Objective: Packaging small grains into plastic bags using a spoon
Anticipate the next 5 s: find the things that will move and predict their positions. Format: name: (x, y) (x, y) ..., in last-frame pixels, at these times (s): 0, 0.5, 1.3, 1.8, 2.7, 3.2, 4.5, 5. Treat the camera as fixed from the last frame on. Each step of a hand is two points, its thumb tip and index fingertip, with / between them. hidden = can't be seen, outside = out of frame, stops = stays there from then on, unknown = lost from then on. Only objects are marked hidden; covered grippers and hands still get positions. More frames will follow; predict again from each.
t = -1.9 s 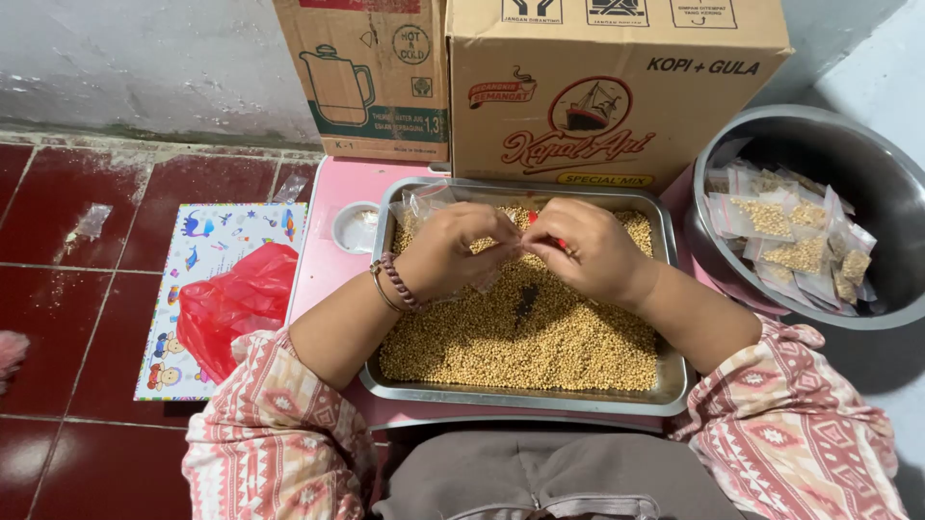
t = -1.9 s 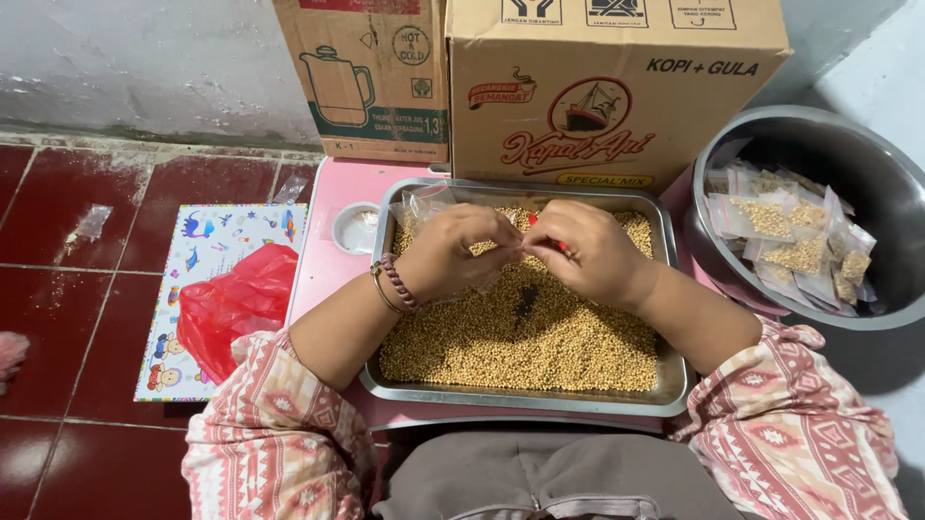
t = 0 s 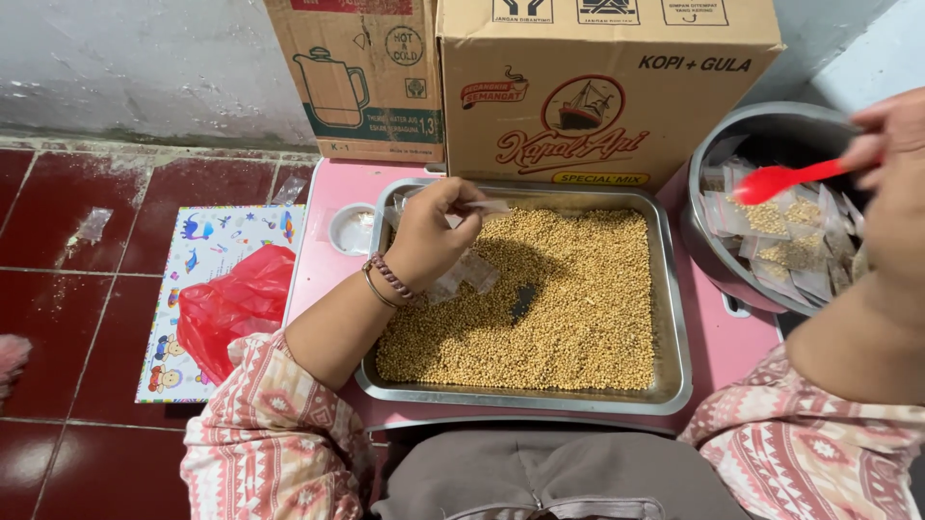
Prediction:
red plastic spoon: (802, 175) (587, 210) (527, 279) (549, 249) (587, 184) (593, 179) (571, 230) (548, 237)
small clear plastic bag: (481, 209) (474, 209) (473, 202) (478, 201) (497, 225) (498, 223) (494, 218) (505, 250)
left hand: (477, 214)/(484, 199) (484, 212)/(489, 197) (485, 202)/(482, 196) (482, 193)/(490, 192) (491, 213)/(502, 233) (488, 211)/(499, 227) (506, 237)/(497, 210) (519, 274)/(507, 244)
right hand: (906, 110)/(861, 117) (602, 165)/(589, 180) (526, 247)/(517, 252) (565, 198)/(555, 196) (632, 140)/(626, 137) (644, 134)/(638, 132) (572, 254)/(556, 240) (521, 243)/(518, 236)

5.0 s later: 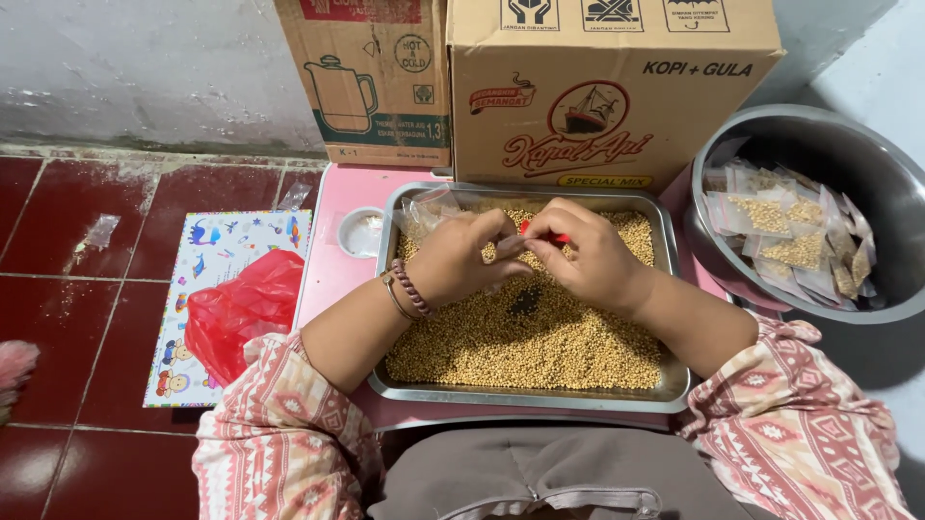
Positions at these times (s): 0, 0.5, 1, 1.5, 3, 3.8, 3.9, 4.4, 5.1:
red plastic spoon: (554, 237) (551, 244) (703, 189) (870, 173) (538, 246) (542, 251) (555, 227) (599, 170) (585, 182)
small clear plastic bag: (512, 250) (520, 254) (638, 185) (853, 153) (805, 208) stops
small clear plastic bag: hidden hidden hidden hidden (482, 212) (480, 206) (481, 205) (500, 221) (501, 221)
left hand: (525, 274)/(513, 244) (523, 263)/(520, 259) (513, 287)/(504, 251) (502, 252)/(499, 252) (478, 194)/(482, 175) (485, 199)/(486, 189) (489, 204)/(489, 189) (500, 207)/(500, 196) (503, 207)/(511, 189)
right hand: (527, 243)/(524, 236) (533, 258)/(533, 254) (660, 181)/(665, 181) (876, 113)/(901, 121) (541, 215)/(541, 221) (559, 201)/(549, 217) (580, 177)/(567, 192) (650, 130)/(634, 142) (622, 145)/(611, 157)

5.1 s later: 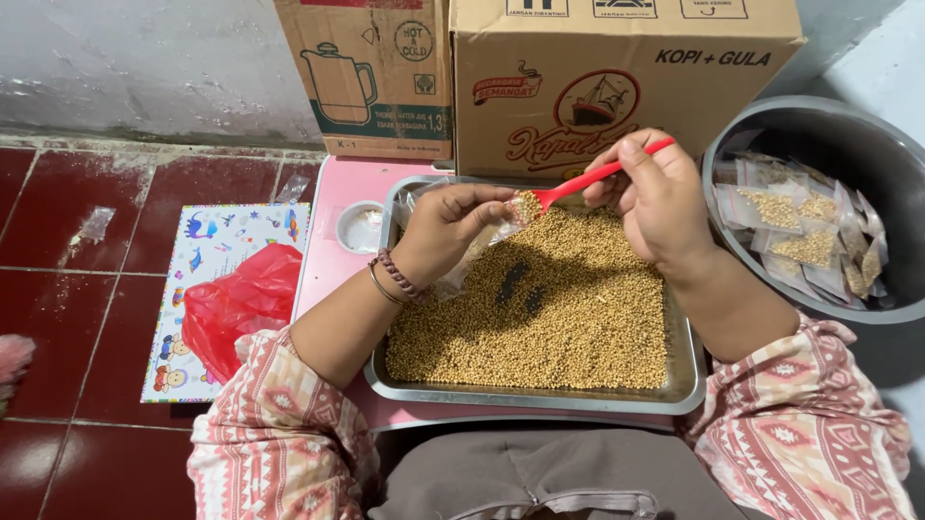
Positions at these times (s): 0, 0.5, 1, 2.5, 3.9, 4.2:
red plastic spoon: (590, 179) (546, 225) (551, 224) (543, 243) (659, 196) (575, 200)
small clear plastic bag: (503, 220) (494, 215) (510, 224) (515, 253) hidden hidden
small clear plastic bag: hidden hidden hidden hidden (497, 202) (479, 200)
left hand: (505, 204)/(513, 186) (509, 232)/(507, 191) (520, 240)/(514, 202) (509, 252)/(511, 248) (477, 192)/(474, 192) (470, 197)/(469, 185)
right hand: (628, 141)/(616, 153) (559, 270)/(556, 254) (521, 242)/(527, 224) (529, 264)/(522, 254) (684, 182)/(673, 165) (602, 179)/(584, 177)

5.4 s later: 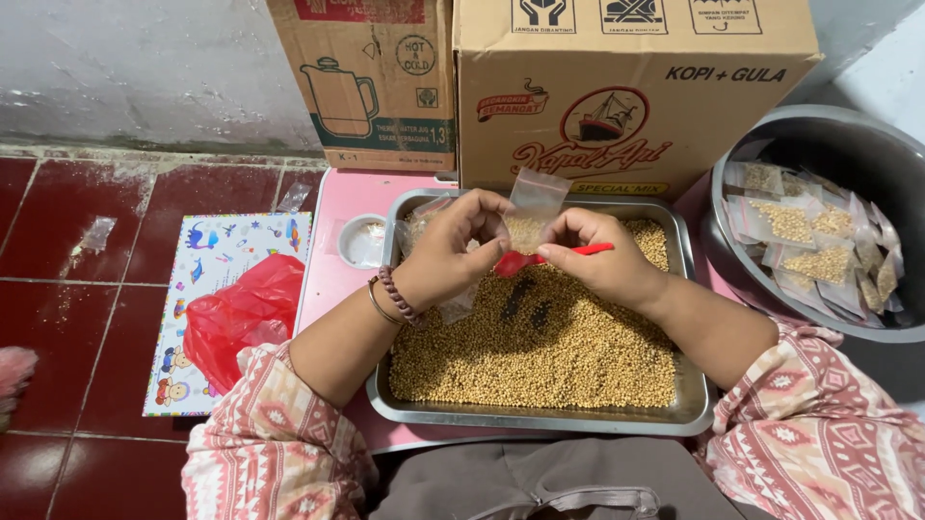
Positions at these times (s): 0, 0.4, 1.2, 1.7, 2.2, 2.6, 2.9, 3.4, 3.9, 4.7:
red plastic spoon: (552, 256) (557, 252) (569, 220) (562, 237) (596, 210) (571, 221) (571, 222) (599, 207) (564, 216) (537, 294)
small clear plastic bag: (532, 211) (529, 229) (509, 235) (509, 236) (504, 242) (509, 250) (509, 254) (498, 232) (492, 222) (491, 215)
left hand: (508, 244)/(515, 206) (524, 258)/(518, 224) (501, 224)/(503, 220) (505, 225)/(503, 222) (504, 234)/(499, 230) (532, 265)/(519, 229) (533, 280)/(524, 235) (513, 252)/(506, 213) (512, 240)/(501, 202) (508, 237)/(495, 197)
right hand: (539, 251)/(542, 246) (549, 232)/(551, 237) (591, 202)/(583, 196) (576, 210)/(567, 216) (661, 180)/(635, 185) (619, 190)/(605, 201) (618, 192)/(603, 204) (661, 177)/(635, 183) (590, 185)/(579, 190) (539, 261)/(528, 269)

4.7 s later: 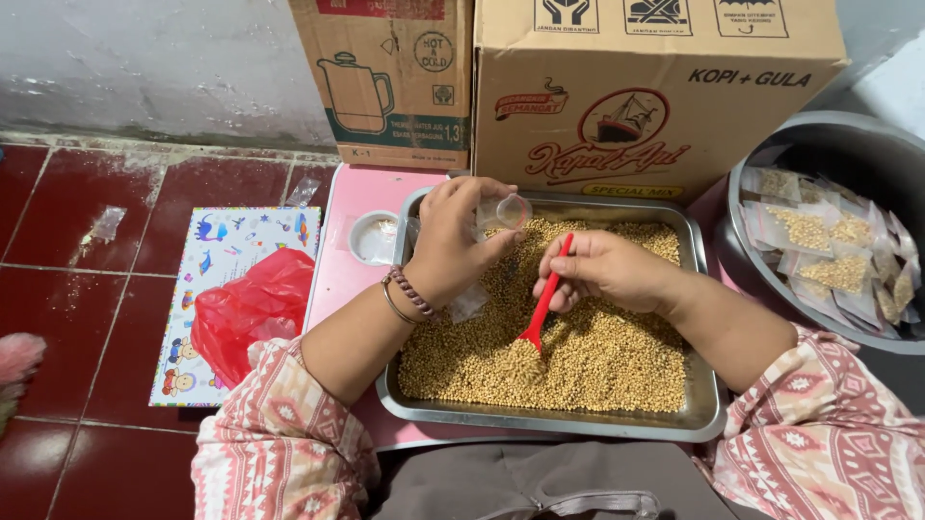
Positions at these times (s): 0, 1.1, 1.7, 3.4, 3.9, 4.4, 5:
red plastic spoon: (546, 296) (567, 249) (570, 239) (809, 203) (808, 209) (808, 217) (583, 268)
small clear plastic bag: (503, 215) (504, 232) (529, 241) (850, 174) hidden hidden (823, 216)
left hand: (519, 238)/(508, 198) (523, 253)/(513, 216) (531, 251)/(528, 222) (502, 235)/(505, 235) (506, 227)/(508, 216) (499, 216)/(494, 181) (500, 222)/(508, 207)
right hand: (550, 263)/(539, 270) (611, 302)/(598, 285) (542, 267)/(549, 236) (915, 142)/(921, 136) unknown

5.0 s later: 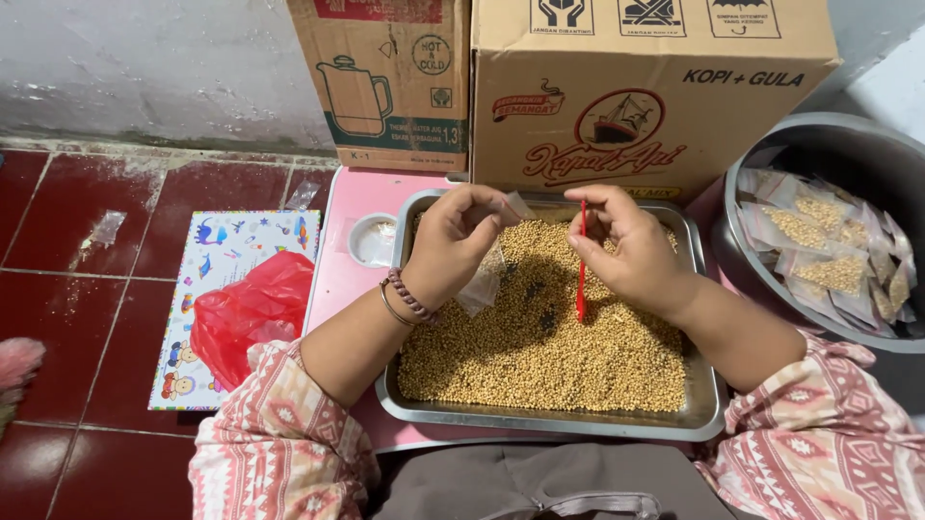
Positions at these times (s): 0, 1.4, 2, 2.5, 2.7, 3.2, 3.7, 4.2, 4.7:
red plastic spoon: (582, 263) (553, 289) (575, 240) (591, 202) (587, 211) (583, 245) (561, 243) (574, 233) (578, 237)
small clear plastic bag: (506, 211) (483, 206) (496, 222) (499, 231) (499, 235) (500, 235) (525, 254) (539, 245) (541, 245)
left hand: (499, 217)/(507, 202) (518, 220)/(489, 184) (512, 240)/(501, 218) (518, 257)/(498, 242) (518, 262)/(497, 244) (527, 254)/(497, 238) (536, 268)/(528, 246) (549, 267)/(540, 235) (540, 249)/(541, 242)
right hand: (572, 239)/(567, 191) (561, 249)/(552, 248) (617, 186)/(609, 179) (655, 176)/(651, 173) (650, 194)/(645, 191) (602, 281)/(593, 269) (544, 265)/(544, 248) (569, 233)/(563, 234) (565, 238)/(563, 238)

